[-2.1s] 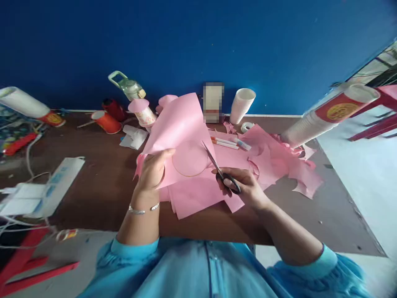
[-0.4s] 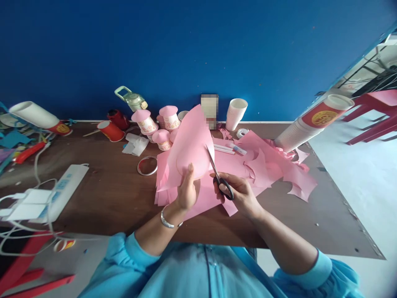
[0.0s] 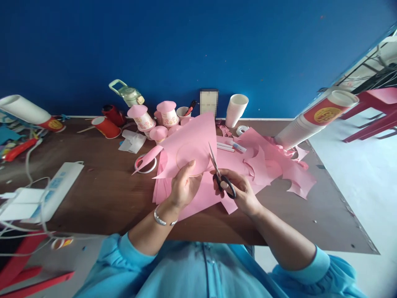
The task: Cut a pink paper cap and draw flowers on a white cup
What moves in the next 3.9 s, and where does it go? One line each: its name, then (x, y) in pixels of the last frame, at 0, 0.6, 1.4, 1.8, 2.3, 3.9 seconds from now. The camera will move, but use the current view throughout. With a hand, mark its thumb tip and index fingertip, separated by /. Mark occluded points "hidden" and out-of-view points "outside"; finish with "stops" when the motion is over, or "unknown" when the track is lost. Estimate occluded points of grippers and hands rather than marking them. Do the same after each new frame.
left hand: (195, 160)/(201, 168) (205, 164)/(214, 176) (205, 167)/(210, 172) (206, 167)/(210, 173) (204, 169)/(205, 173) (201, 167)/(202, 174)

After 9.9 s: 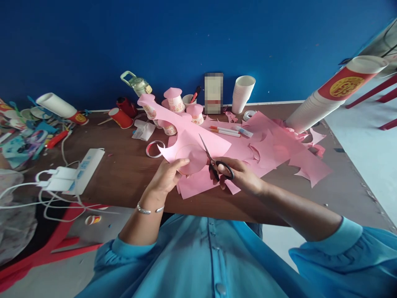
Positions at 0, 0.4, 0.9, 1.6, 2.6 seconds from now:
pink paper sheet with a drawn circle: (190, 142) (194, 145) (203, 145) stops
left hand: (192, 159)/(189, 158) (193, 161)/(184, 167) (195, 159)/(194, 155) (196, 158)/(197, 146) (199, 158)/(201, 139)
right hand: (215, 164)/(212, 176) (216, 169)/(209, 172) (224, 173)/(213, 169) (225, 173)/(214, 171) (226, 175)/(216, 171)

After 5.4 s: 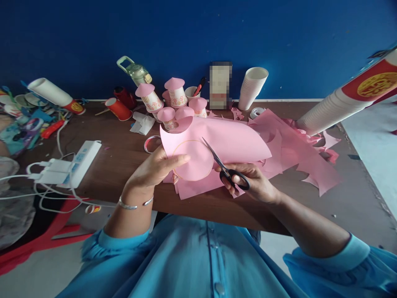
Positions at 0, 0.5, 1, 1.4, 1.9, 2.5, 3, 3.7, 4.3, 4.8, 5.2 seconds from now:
black-handled scissors: (223, 168) (223, 168) (222, 167) (249, 183) (227, 174) (224, 178) (227, 178) (219, 182) (215, 178) (229, 195) (240, 179)
pink paper sheet with a drawn circle: (210, 146) (207, 147) (205, 147) (198, 148) (197, 148) (198, 143) (199, 149) (192, 149) (198, 159) (195, 166) (195, 167)
right hand: (233, 178)/(215, 173) (231, 178)/(215, 173) (232, 176)/(214, 174) (257, 193)/(245, 193) (230, 177)/(223, 182) (228, 182)/(222, 188) (238, 187)/(224, 189) (222, 182)/(218, 192) (219, 181)/(210, 187) (230, 197)/(229, 206) (243, 185)/(232, 189)

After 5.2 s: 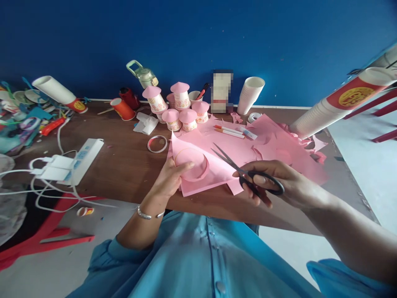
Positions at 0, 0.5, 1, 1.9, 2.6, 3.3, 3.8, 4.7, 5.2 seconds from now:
black-handled scissors: (242, 172) (211, 180) (212, 174) (224, 163) (215, 155) stops
pink paper sheet with a drawn circle: (200, 164) (193, 171) (194, 161) (220, 141) (213, 136) (213, 136) (213, 136) (208, 135) (206, 138)
left hand: (199, 162)/(196, 155) (187, 166)/(187, 164) (195, 172)/(196, 167) (210, 142)/(206, 146) (201, 140)/(198, 140) (202, 142)/(200, 143) (202, 143)/(200, 146) (202, 141)/(198, 143) (201, 141)/(197, 142)
right hand: (245, 176)/(234, 183) (216, 179)/(217, 196) (215, 178)/(212, 185) (226, 164)/(219, 167) (216, 159)/(210, 157) stops

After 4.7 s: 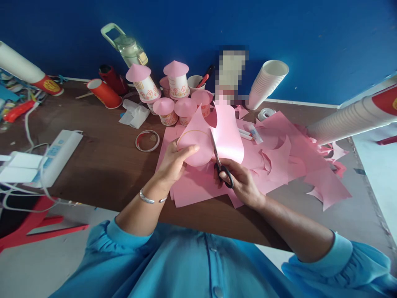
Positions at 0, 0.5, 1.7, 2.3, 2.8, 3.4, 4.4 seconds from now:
pink paper sheet with a drawn circle: (211, 138) (208, 143) (204, 148) (201, 147) (201, 149) stops
left hand: (202, 146)/(197, 147) (200, 146)/(196, 146) (194, 143)/(194, 138) (191, 139)/(189, 135) (194, 140)/(191, 140) (198, 144)/(197, 142) (194, 142)/(192, 138)

